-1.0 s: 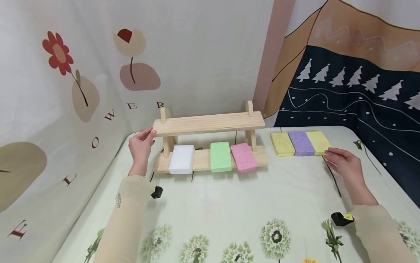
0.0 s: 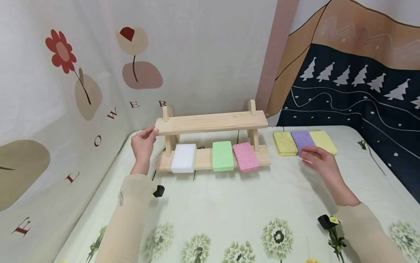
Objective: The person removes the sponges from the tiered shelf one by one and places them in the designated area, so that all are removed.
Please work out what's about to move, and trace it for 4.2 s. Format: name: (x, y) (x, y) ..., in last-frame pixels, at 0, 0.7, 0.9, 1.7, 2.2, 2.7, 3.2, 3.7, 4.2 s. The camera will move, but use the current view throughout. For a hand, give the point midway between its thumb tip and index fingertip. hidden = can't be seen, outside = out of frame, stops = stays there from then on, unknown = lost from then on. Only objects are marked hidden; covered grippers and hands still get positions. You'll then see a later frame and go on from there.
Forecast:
pink sponge: (246, 156) (246, 156) (246, 156) (246, 156) (245, 157) (248, 158) (265, 156) (284, 156) (292, 159)
right hand: (297, 150) (274, 155) (268, 156) (258, 159) (252, 160) (256, 160) (273, 161) (292, 163) (300, 165)

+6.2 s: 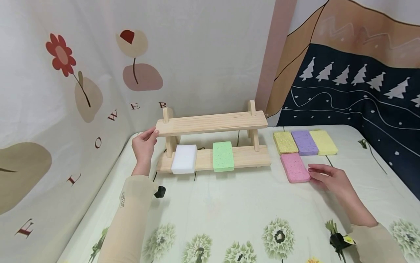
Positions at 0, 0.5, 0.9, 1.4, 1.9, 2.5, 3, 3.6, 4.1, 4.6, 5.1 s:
green sponge: (223, 156) (223, 156) (223, 156) (223, 156) (223, 156) (223, 156) (223, 156) (222, 157) (223, 159) (232, 159) (247, 158)
right hand: (304, 170) (301, 165) (295, 162) (278, 159) (258, 160) (237, 162) (229, 161) (227, 162) (230, 163) (241, 162) (257, 162)

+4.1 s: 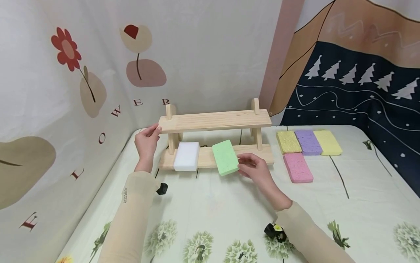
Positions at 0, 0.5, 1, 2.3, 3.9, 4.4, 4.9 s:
green sponge: (225, 157) (235, 157) (250, 157) (300, 154) hidden (323, 168) (326, 170)
right hand: (233, 161) (244, 161) (259, 161) (310, 160) unknown

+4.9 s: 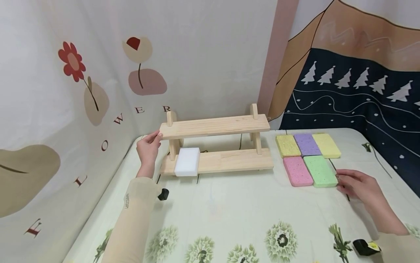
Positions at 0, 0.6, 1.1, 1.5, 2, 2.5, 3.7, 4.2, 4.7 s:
right hand: (330, 174) (320, 164) (295, 160) (277, 158) (249, 157) (217, 164) (188, 164) (187, 166) (190, 169)

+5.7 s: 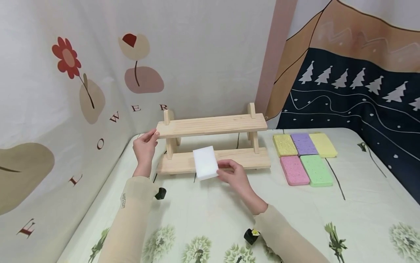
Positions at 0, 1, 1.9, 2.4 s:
white sponge: (206, 163) (256, 160) (343, 162) (344, 169)
right hand: (211, 168) (266, 164) (353, 169) (359, 175)

